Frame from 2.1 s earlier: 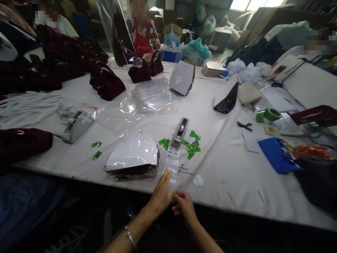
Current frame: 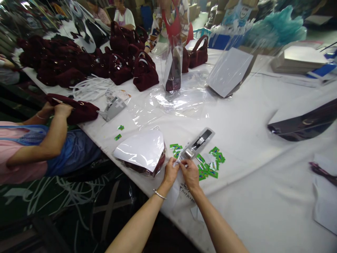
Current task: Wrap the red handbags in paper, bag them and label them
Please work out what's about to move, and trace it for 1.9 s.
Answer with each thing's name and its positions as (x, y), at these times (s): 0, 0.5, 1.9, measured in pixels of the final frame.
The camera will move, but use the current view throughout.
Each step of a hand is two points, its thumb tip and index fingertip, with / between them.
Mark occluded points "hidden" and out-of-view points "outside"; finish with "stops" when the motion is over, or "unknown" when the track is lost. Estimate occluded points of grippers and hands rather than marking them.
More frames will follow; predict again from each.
small white label sticker: hidden (179, 164) (147, 159)
left hand: (179, 165)/(178, 162) (178, 166)/(177, 160) (157, 192)/(156, 188)
right hand: (181, 162)/(181, 164) (181, 164)/(180, 166) (144, 158)/(149, 158)

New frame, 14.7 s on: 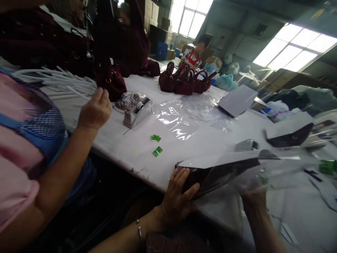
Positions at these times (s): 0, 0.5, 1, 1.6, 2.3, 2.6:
red handbag wrapped in white paper and clear plastic bag: (221, 174) (215, 179) (215, 167) (260, 188) (259, 205) (282, 191)
left hand: (200, 210)/(198, 186) (190, 209)/(187, 178) (177, 157)/(176, 160) (266, 189)/(266, 165) unknown

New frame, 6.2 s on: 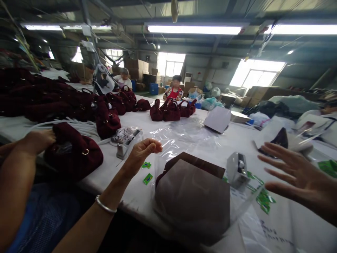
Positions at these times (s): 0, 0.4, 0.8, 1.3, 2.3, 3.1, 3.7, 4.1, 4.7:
red handbag wrapped in white paper and clear plastic bag: (193, 197) (193, 185) (192, 174) (190, 175) (193, 175) (202, 172) (185, 196) (194, 194) (187, 184)
left hand: (157, 144)/(159, 145) (162, 127)/(161, 132) (171, 127)/(169, 129) (165, 130)/(165, 134) (159, 133)/(159, 136) (208, 98)/(206, 103) (165, 157)/(166, 163) (177, 181)/(175, 187) (163, 171)/(159, 173)

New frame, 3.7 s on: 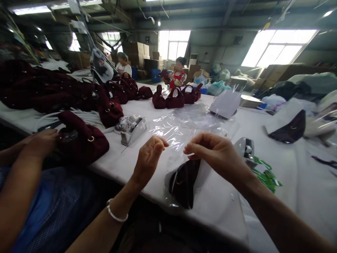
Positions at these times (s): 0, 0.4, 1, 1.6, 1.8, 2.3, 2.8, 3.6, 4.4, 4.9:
red handbag wrapped in white paper and clear plastic bag: (185, 179) (195, 178) (189, 168) (197, 152) (196, 151) (194, 151) (192, 155) (192, 152) (194, 160) (192, 164)
left hand: (164, 142)/(167, 148) (178, 165)/(176, 171) (163, 156)/(161, 158) (162, 120)/(159, 123) (164, 120)/(162, 124) (165, 130)/(165, 132) (167, 130)/(166, 131) (185, 133)/(182, 132) (184, 173)/(183, 180) (184, 212)/(188, 187)
right hand: (185, 145)/(189, 150) (232, 133)/(228, 130) (215, 125)/(208, 119) (249, 132)/(245, 134) (248, 134)/(245, 136) (228, 140)/(227, 141) (223, 131)/(243, 101) (211, 138)/(206, 127) (218, 183)/(217, 192) (208, 199)/(206, 205)

